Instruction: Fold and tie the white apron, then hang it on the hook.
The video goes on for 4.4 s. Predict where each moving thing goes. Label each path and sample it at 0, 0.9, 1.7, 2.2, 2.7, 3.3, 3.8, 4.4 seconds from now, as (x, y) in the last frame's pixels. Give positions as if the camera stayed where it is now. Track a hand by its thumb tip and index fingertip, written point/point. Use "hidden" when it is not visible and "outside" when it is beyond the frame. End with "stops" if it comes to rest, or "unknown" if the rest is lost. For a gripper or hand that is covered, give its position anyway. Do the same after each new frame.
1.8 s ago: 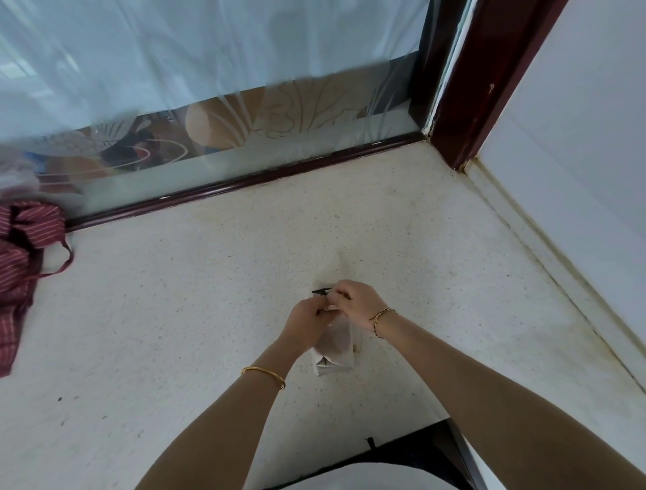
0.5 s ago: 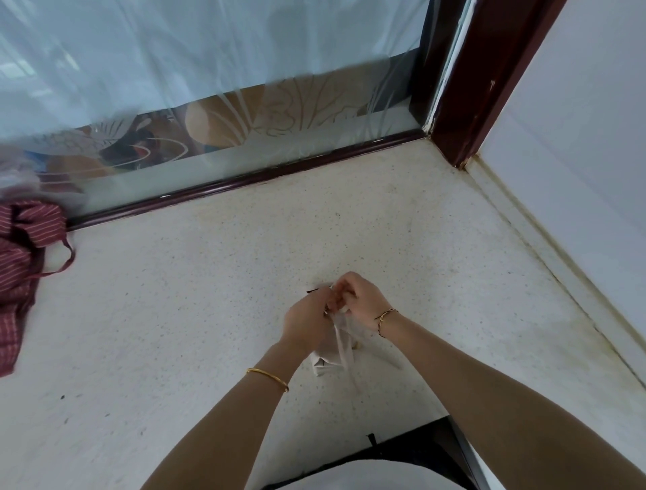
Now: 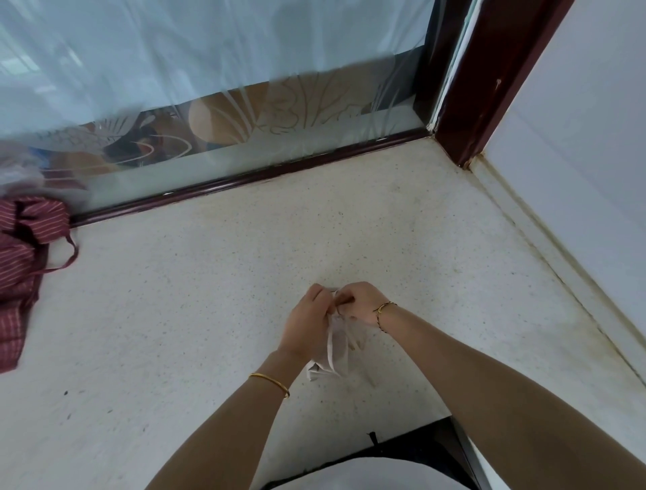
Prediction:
white apron: (332, 338) (322, 338) (320, 347) (318, 348) (317, 344) (318, 348) (321, 347) (326, 341)
left hand: (328, 307)/(329, 314) (306, 340)/(309, 337) (329, 317)/(336, 327) (330, 317)/(338, 319) (326, 319)/(322, 313) (324, 322)/(331, 318) (318, 328)/(329, 315) (323, 319)/(329, 316)
right hand: (342, 308)/(332, 308) (357, 301)/(370, 309) (330, 306)/(346, 317) (350, 315)/(334, 312) (353, 323)/(354, 330) (345, 324)/(331, 316) (333, 322)/(336, 325) (330, 314)/(332, 321)

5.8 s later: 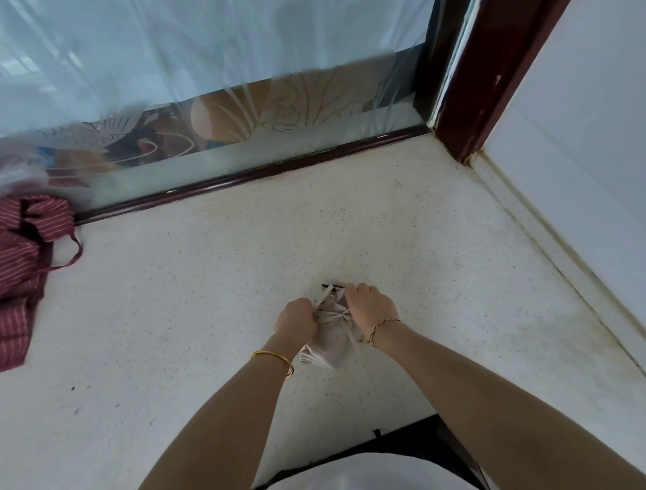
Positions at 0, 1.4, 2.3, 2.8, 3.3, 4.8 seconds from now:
white apron: (329, 329) outside hidden hidden hidden hidden

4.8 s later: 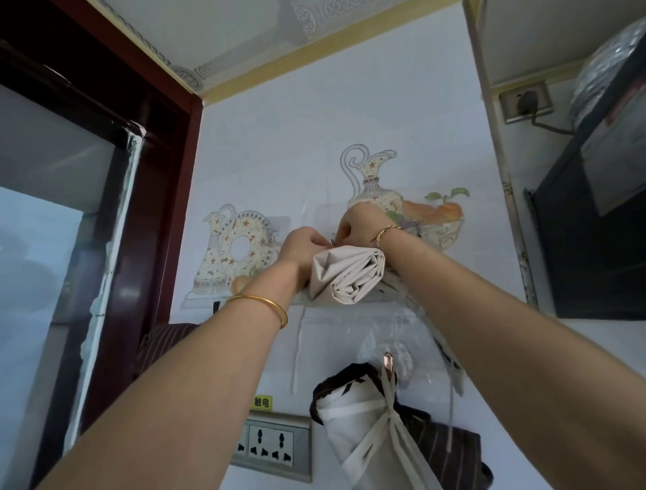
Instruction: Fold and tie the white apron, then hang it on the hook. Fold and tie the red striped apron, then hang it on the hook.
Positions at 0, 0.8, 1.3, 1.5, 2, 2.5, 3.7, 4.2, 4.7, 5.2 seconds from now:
white apron: (343, 274) (333, 326) hidden hidden hidden hidden hidden hidden hidden hidden
left hand: (325, 246)/(330, 249) outside unknown
right hand: (340, 238)/(340, 244) outside unknown

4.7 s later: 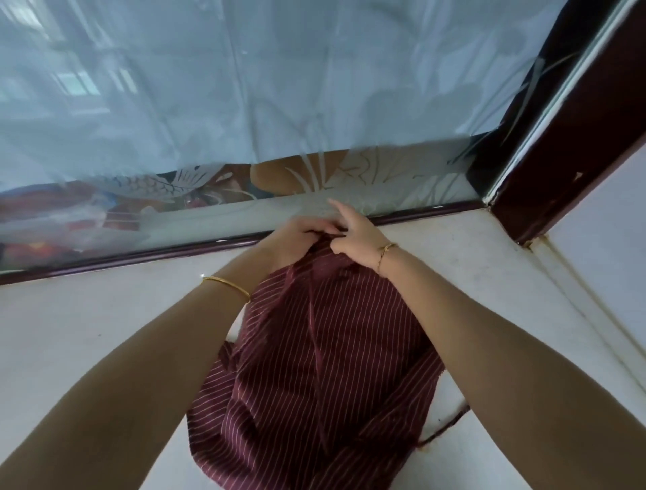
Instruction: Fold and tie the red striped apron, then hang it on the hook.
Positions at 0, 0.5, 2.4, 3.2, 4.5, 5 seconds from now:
red striped apron: (318, 364) (360, 356) hidden (353, 460) (346, 414) (345, 409)
left hand: (314, 235)/(341, 231) (306, 251)/(309, 233) unknown
right hand: (332, 246)/(325, 200) (392, 182)/(420, 177) unknown

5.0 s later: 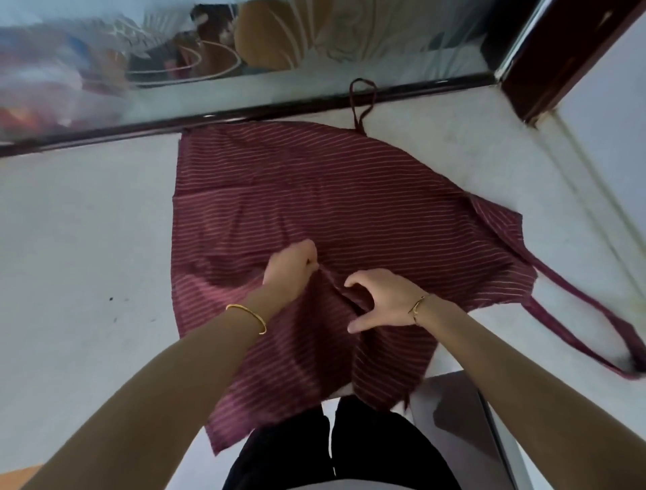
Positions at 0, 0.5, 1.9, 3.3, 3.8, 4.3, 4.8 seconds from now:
red striped apron: (328, 258) (320, 253) (326, 256) (315, 247) (314, 240) (313, 232) (323, 230)
left hand: (314, 266)/(315, 264) (326, 346)/(327, 315) (245, 229)/(245, 198) (202, 198)/(194, 198) (172, 192)/(169, 194) (298, 186)/(315, 167) (308, 199)/(334, 157)
right hand: (347, 326)/(346, 286) (360, 278)/(356, 252) (337, 244)/(333, 226) (355, 158)/(357, 159) (356, 160)/(360, 162) (354, 159)/(358, 152) (430, 98)/(439, 79)

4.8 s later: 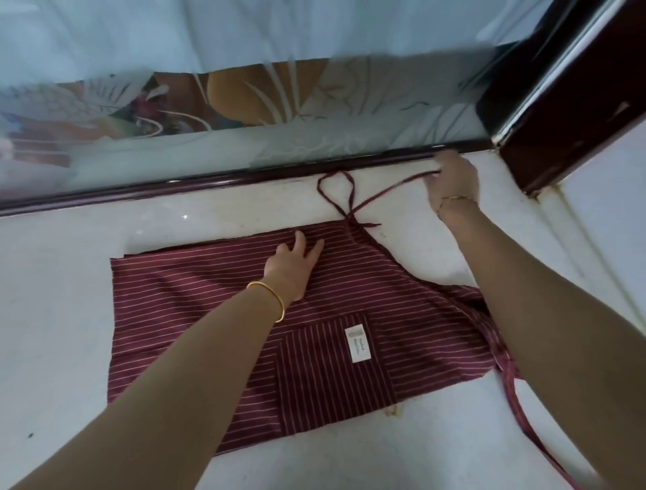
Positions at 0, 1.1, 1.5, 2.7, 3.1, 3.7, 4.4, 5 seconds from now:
red striped apron: (308, 328) (317, 323) (309, 329) (288, 365) (284, 363) (291, 364) (308, 362) (307, 360)
left hand: (291, 284)/(321, 234) (333, 211)/(334, 193) (392, 297)/(374, 260) (414, 367)/(424, 362) (423, 371)/(415, 336) (432, 373)/(422, 329) (490, 372)/(496, 336) (519, 418)/(504, 389)
right hand: (432, 181)/(441, 158) (374, 248)/(379, 245) (448, 351)/(456, 323) (449, 339)/(447, 338) (456, 353)/(453, 354) (567, 311)/(549, 301) (636, 342)/(635, 309) (548, 343)/(539, 335)

